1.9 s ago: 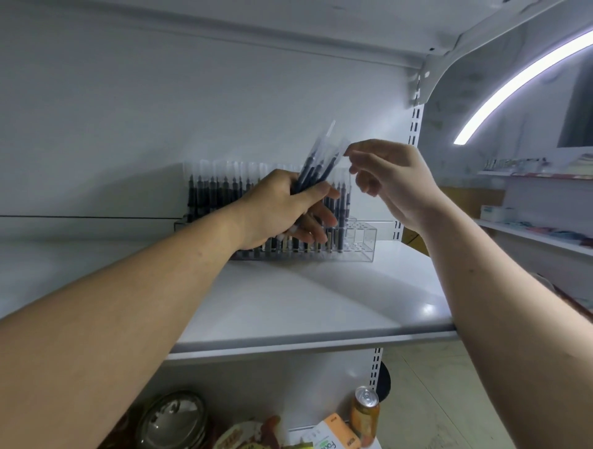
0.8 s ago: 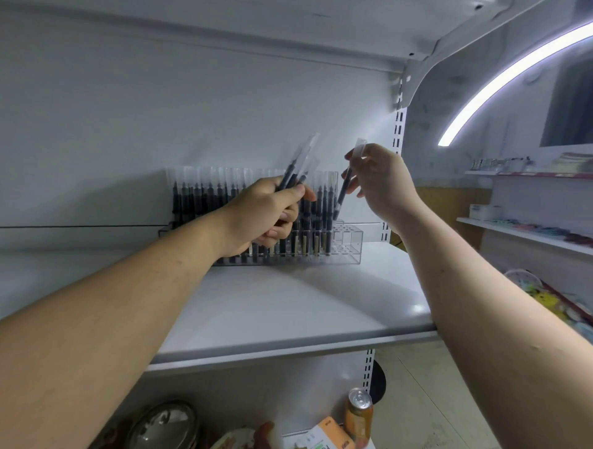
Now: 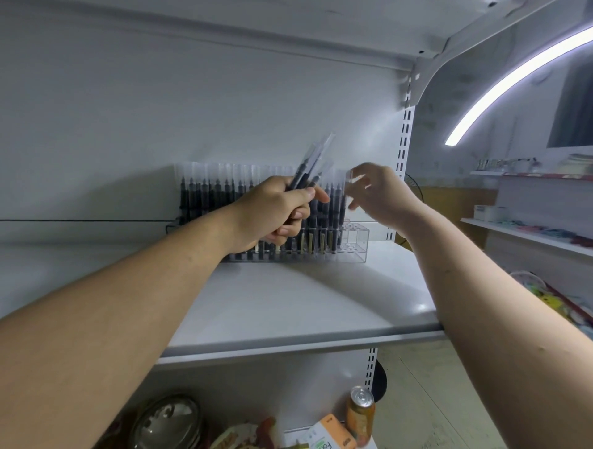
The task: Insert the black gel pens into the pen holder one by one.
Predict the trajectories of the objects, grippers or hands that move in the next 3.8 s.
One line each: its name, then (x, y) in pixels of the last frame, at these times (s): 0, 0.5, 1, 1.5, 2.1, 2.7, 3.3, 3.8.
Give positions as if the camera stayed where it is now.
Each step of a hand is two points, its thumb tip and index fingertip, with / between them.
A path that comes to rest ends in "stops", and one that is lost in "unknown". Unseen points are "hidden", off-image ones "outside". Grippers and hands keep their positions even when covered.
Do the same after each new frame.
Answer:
black gel pen with clear cap: (311, 185) (324, 184) (365, 177) (351, 193) (347, 206) (345, 209) hidden hidden
black gel pen with clear cap: (304, 179) (314, 178) (310, 179) (311, 177) (319, 186) (322, 182) (365, 173) (353, 191)
black gel pen with clear cap: (295, 181) (300, 185) (295, 187) (297, 184) (299, 188) (299, 186) (309, 189) (303, 189)
left hand: (308, 193)/(322, 204) (321, 197)/(331, 205) (313, 192)/(325, 197) (309, 188)/(324, 195) (310, 189)/(325, 199) (310, 193)/(324, 200) (321, 188)/(325, 211) (319, 186)/(320, 210)
right hand: (348, 183)/(346, 184) (335, 165)/(335, 175) (382, 139)/(377, 152) (356, 158)/(353, 165) (348, 174)/(347, 182) (361, 160)/(350, 153) (384, 134)/(376, 141) (363, 150)/(360, 158)

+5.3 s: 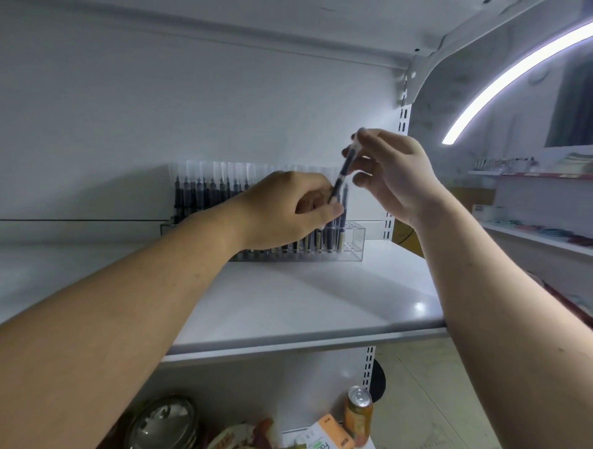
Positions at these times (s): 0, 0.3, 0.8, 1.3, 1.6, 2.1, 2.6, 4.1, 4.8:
black gel pen with clear cap: (342, 176) (373, 172) (359, 181) (361, 182) (350, 203) (349, 206) hidden hidden hidden
black gel pen with clear cap: hidden hidden hidden hidden hidden hidden outside outside (350, 138)
black gel pen with clear cap: hidden hidden hidden hidden hidden hidden outside outside (343, 134)
left hand: (337, 206)/(325, 213) (341, 198)/(341, 170) (326, 187)/(324, 159) (322, 185)/(319, 160) (320, 186)/(319, 159) (319, 185)/(318, 158) (183, 133)/(182, 101) outside (335, 153)/(342, 168)
right hand: (359, 137)/(352, 145) (396, 133)/(392, 136) (374, 140)/(371, 143) (374, 142)/(372, 145) (353, 159)/(354, 162) (354, 172)/(351, 179) (212, 121)/(223, 107) outside (353, 120)/(350, 139)

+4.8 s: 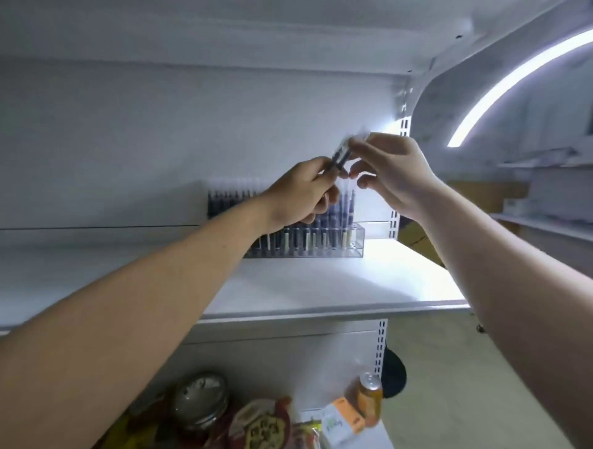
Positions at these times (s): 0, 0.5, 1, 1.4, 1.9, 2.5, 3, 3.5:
black gel pen with clear cap: (341, 163) (390, 170) (364, 197) (356, 211) (356, 212) hidden hidden hidden
black gel pen with clear cap: (332, 164) (345, 172) (340, 179) (341, 184) (349, 184) (374, 183) (365, 200) (358, 209)
left hand: (335, 171)/(342, 182) (341, 177)/(353, 184) (333, 183)/(350, 190) (331, 193)/(351, 193) (341, 194)/(350, 197) (361, 201)/(357, 201) (356, 193)/(350, 167) (353, 195)/(344, 171)
right hand: (349, 144)/(348, 158) (409, 144)/(399, 155) (370, 170)/(373, 184) (359, 182)/(359, 194) (370, 178)/(367, 186) (392, 162)/(384, 165) (380, 175)/(372, 177) (366, 189)/(360, 192)

